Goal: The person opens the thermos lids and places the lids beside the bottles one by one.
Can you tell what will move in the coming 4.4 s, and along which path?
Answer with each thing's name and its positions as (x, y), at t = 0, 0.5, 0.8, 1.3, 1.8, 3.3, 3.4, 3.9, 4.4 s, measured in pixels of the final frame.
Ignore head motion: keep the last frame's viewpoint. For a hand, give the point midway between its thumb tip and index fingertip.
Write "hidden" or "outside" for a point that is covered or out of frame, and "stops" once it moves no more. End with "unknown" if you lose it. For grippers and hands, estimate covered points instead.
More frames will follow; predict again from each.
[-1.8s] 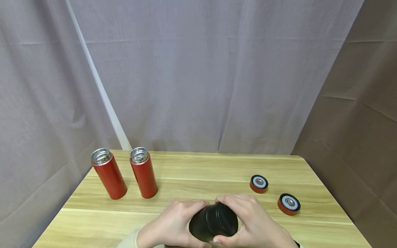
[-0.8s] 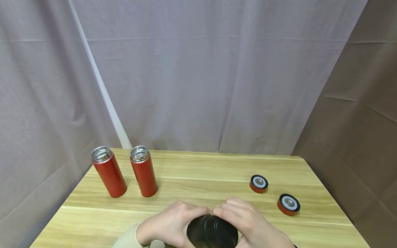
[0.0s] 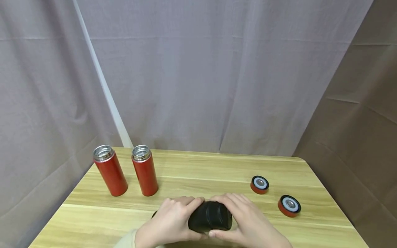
black thermos bottle: (186, 219) (194, 229) (194, 231) (192, 231) (185, 212) (186, 235) (187, 232) (189, 221) (184, 225)
black thermos lid: (220, 216) (224, 223) (226, 226) (224, 225) (221, 210) (218, 227) (218, 223) (216, 212) (213, 219)
left hand: (213, 221) (220, 227) (220, 230) (218, 231) (211, 211) (210, 235) (211, 230) (211, 222) (207, 224)
right hand: (217, 216) (217, 222) (219, 225) (217, 225) (219, 209) (215, 226) (215, 222) (216, 211) (215, 219)

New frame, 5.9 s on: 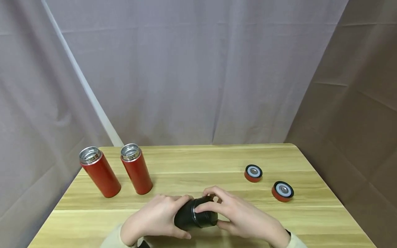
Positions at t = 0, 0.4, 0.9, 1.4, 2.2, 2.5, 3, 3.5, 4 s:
black thermos bottle: (177, 220) (179, 219) (177, 221) (177, 222) (174, 221) (173, 222) (171, 223) (159, 217) (142, 203)
black thermos lid: (207, 211) (208, 212) (207, 212) (208, 214) (208, 211) (208, 212) (217, 206) (231, 194) (243, 192)
left hand: (200, 218) (200, 218) (198, 218) (197, 220) (195, 221) (194, 221) (191, 224) (180, 213) (159, 196)
right hand: (212, 216) (208, 209) (210, 218) (208, 212) (215, 214) (215, 213) (223, 209) (233, 192) (247, 191)

